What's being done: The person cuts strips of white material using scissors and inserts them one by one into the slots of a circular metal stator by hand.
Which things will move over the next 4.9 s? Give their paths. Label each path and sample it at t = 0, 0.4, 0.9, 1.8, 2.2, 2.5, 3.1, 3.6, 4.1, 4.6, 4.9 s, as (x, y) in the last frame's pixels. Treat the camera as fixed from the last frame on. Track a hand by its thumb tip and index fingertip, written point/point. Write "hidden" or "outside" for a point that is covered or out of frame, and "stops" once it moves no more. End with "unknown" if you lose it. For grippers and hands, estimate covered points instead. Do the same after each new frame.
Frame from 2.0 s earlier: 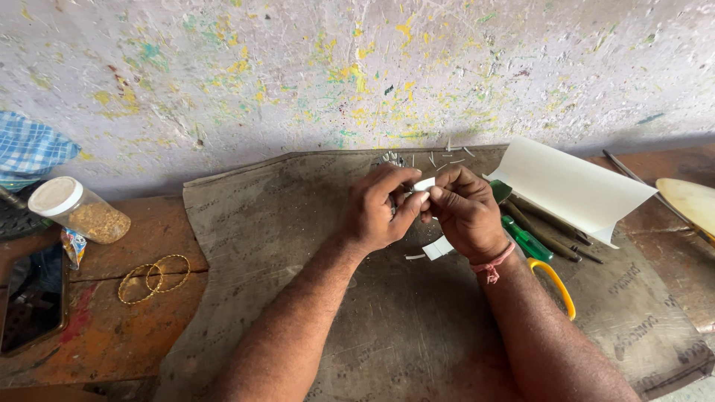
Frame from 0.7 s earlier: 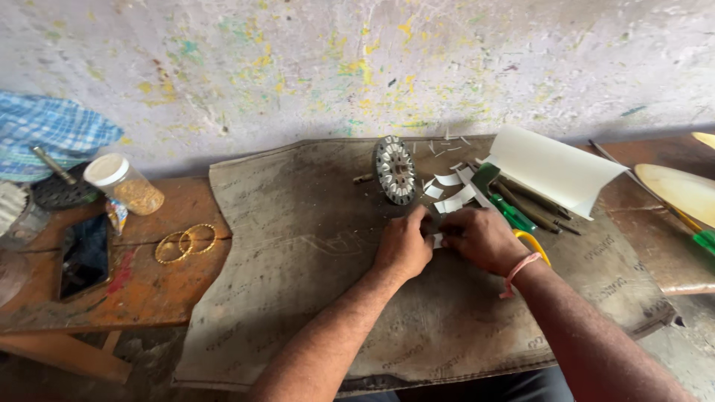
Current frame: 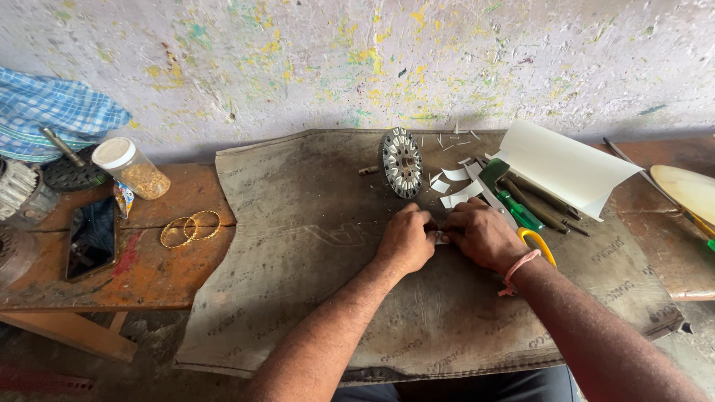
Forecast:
yellow-handled scissors: (513, 223) (513, 223) (513, 223) (513, 223) (511, 227) (529, 212) (551, 243) (544, 249) (545, 250) (546, 243) (555, 238)
left hand: (435, 234)/(431, 228) (433, 234)/(431, 229) (427, 235)/(428, 235) (429, 244)/(432, 240) (432, 245)/(434, 238) (438, 241)/(437, 236) (439, 246)/(434, 237) (439, 246)/(436, 239) (441, 248)/(435, 240) (448, 242)/(437, 239) (444, 236)/(432, 229)
right hand: (447, 237)/(445, 230) (445, 239)/(445, 232) (449, 238)/(447, 236) (500, 189)/(502, 186) (493, 201)/(493, 189) (512, 172)/(515, 144) (478, 223)/(471, 223) (456, 231)/(464, 229) (462, 230)/(466, 229) (469, 232)/(468, 217) (479, 226)/(469, 225)

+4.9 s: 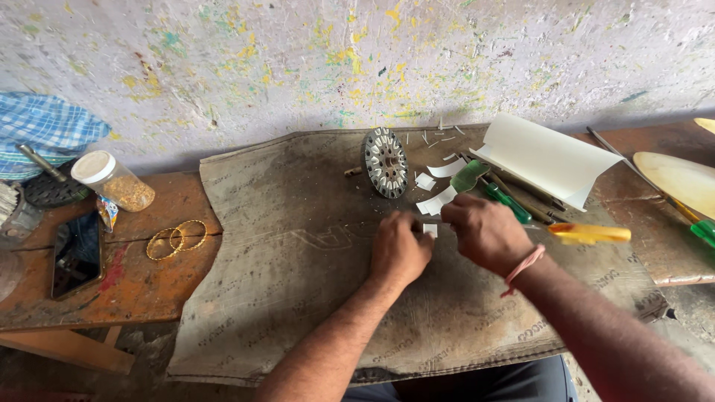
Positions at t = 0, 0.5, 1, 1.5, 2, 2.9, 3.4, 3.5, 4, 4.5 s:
yellow-handled scissors: (536, 231) (522, 242) (525, 241) (528, 245) (525, 241) stops
small white insulation paper piece: (430, 230) (426, 230) (425, 232) (427, 230) (428, 232) (398, 193) (344, 124) (350, 127) (357, 143) (364, 140)
left hand: (428, 235)/(416, 229) (409, 244)/(425, 199) (410, 245)/(417, 206) (406, 244)/(420, 217) (424, 233)/(423, 217) (403, 201)/(392, 204) (349, 126)/(343, 120) (348, 120)/(347, 116) (357, 136)/(357, 130) (362, 141)/(357, 145)
right hand: (461, 223)/(452, 223) (447, 246)/(428, 227) (448, 247)/(428, 228) (451, 256)/(436, 244) (453, 262)/(436, 248) (451, 253)/(443, 243) (449, 247)/(442, 238) stops

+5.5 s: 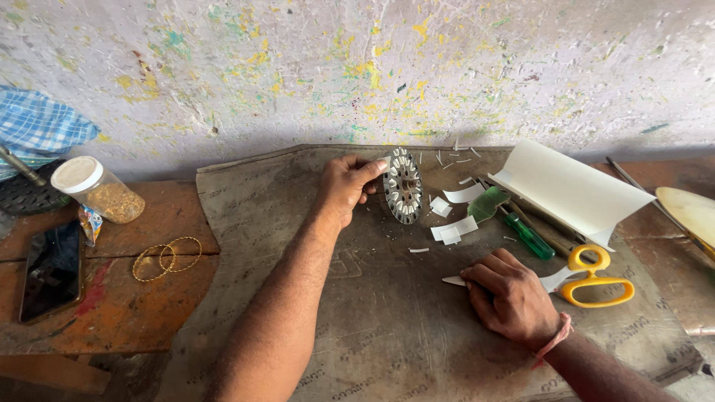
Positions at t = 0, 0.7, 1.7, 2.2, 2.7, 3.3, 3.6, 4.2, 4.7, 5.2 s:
yellow-handled scissors: (551, 281) (551, 281) (558, 296) stops
small white insulation paper piece: (385, 165) (428, 220) (445, 264) (451, 276) (453, 283) (454, 288) stops
left hand: (384, 166)/(378, 171) (426, 223)/(420, 218) (455, 265)/(446, 265) (456, 272)/(451, 272) (442, 280)/(450, 267) (448, 285)/(450, 245) (442, 281)/(443, 252) (444, 283)/(444, 265) (438, 287)/(445, 264) (437, 286)/(448, 268)
right hand: (472, 286)/(467, 277) (474, 285)/(478, 271) (542, 273)/(539, 256) (525, 305)/(531, 276) (475, 289)/(475, 266) (458, 285)/(453, 276) (456, 287)/(451, 278) (459, 289)/(453, 283) (462, 291)/(450, 284) (466, 295)/(450, 289)

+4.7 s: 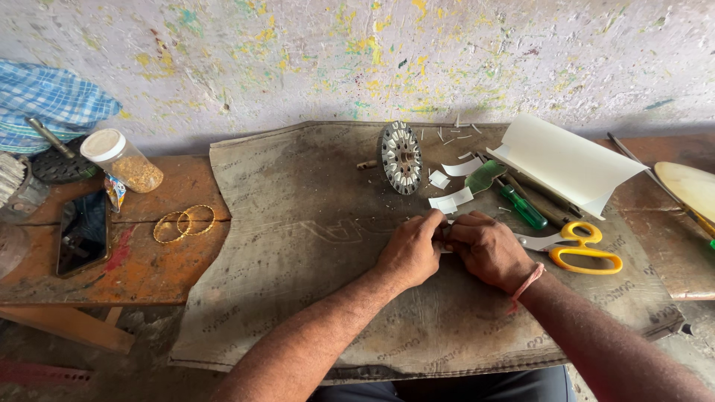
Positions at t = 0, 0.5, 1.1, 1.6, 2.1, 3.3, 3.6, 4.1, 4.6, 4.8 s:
yellow-handled scissors: (541, 243) (543, 244) (542, 242) (541, 225) (563, 261) (559, 250) (559, 252) (550, 266) (548, 270) (548, 272)
left hand: (433, 245)/(439, 223) (432, 244)/(442, 227) (428, 250)/(433, 244) (444, 250)/(432, 225) (454, 251)/(443, 218) (447, 265)/(443, 246) (452, 254)/(442, 239) (426, 235)/(433, 205) (423, 249)/(444, 212) (424, 247)/(441, 219)
right hand: (454, 248)/(444, 241) (458, 250)/(443, 244) (487, 236)/(476, 218) (497, 207)/(484, 194) (474, 237)/(476, 231) (467, 233)/(470, 230) (471, 228)/(472, 222) (472, 251)/(453, 237) (468, 255)/(449, 238) (468, 259)/(450, 238)

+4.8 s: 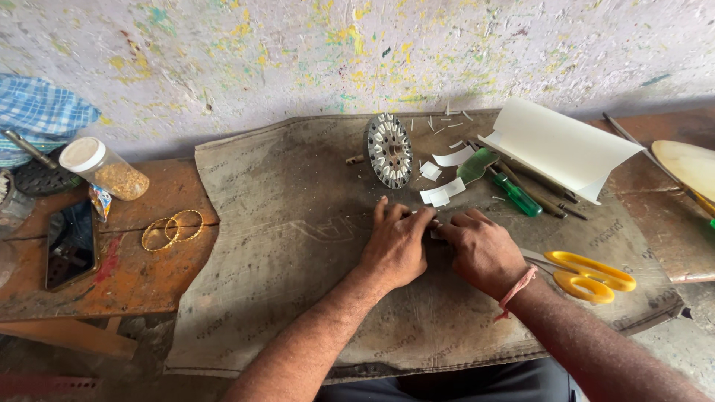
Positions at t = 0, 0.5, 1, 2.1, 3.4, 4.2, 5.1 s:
yellow-handled scissors: (540, 262) (543, 272) (547, 269) (542, 227) (458, 144) (451, 150) (453, 150)
small white insulation paper piece: (436, 229) (437, 231) (435, 232) (430, 230) (417, 93) (428, 97) (432, 99)
left hand: (414, 242)/(430, 213) (413, 243)/(431, 218) (414, 242)/(432, 221) (426, 230)/(422, 226) (417, 81)/(419, 86) (426, 93)/(426, 100) (429, 96)/(431, 103)
right hand: (459, 252)/(440, 232) (451, 256)/(440, 235) (463, 262)/(443, 242) (585, 244)/(560, 214) (464, 187)/(457, 141) (452, 199)/(450, 145) (453, 200)/(452, 139)

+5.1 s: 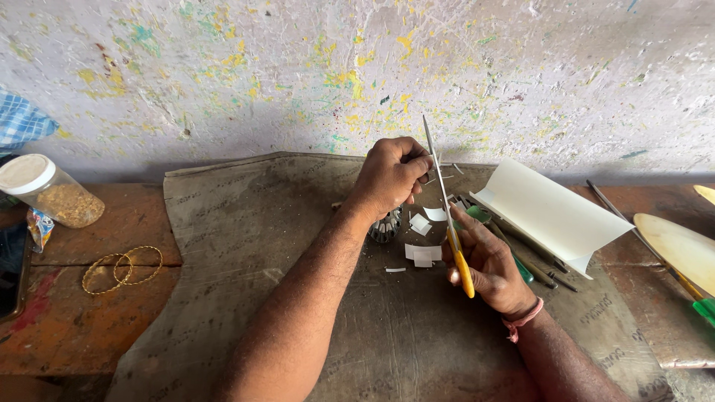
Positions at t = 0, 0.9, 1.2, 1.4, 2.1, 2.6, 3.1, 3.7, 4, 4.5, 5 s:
yellow-handled scissors: (451, 223) (454, 225) (455, 226) (454, 225) (459, 217) (454, 228) (459, 237) stops
small white insulation paper piece: (431, 163) (429, 164) (427, 163) (429, 165) (435, 160) (436, 162) (434, 164) (434, 185) (435, 190) (436, 183) (425, 175)
left hand: (429, 161)/(430, 167) (426, 162)/(428, 169) (424, 162)/(426, 168) (427, 162)/(426, 169) (440, 165)/(422, 169) (432, 160)/(429, 159) (428, 163)/(425, 159) (428, 187)/(424, 184) (429, 190)/(429, 189) (430, 180)/(426, 181) (418, 173)/(417, 172)
right hand: (447, 277)/(450, 208) (453, 274)/(453, 210) (456, 269)/(454, 210) (456, 270)/(454, 211) (459, 251)/(463, 225) (459, 258)/(462, 249) (446, 165)/(444, 157) (441, 190)/(446, 189) (444, 192)/(450, 192) (440, 188)/(446, 182) (422, 184)/(429, 171)

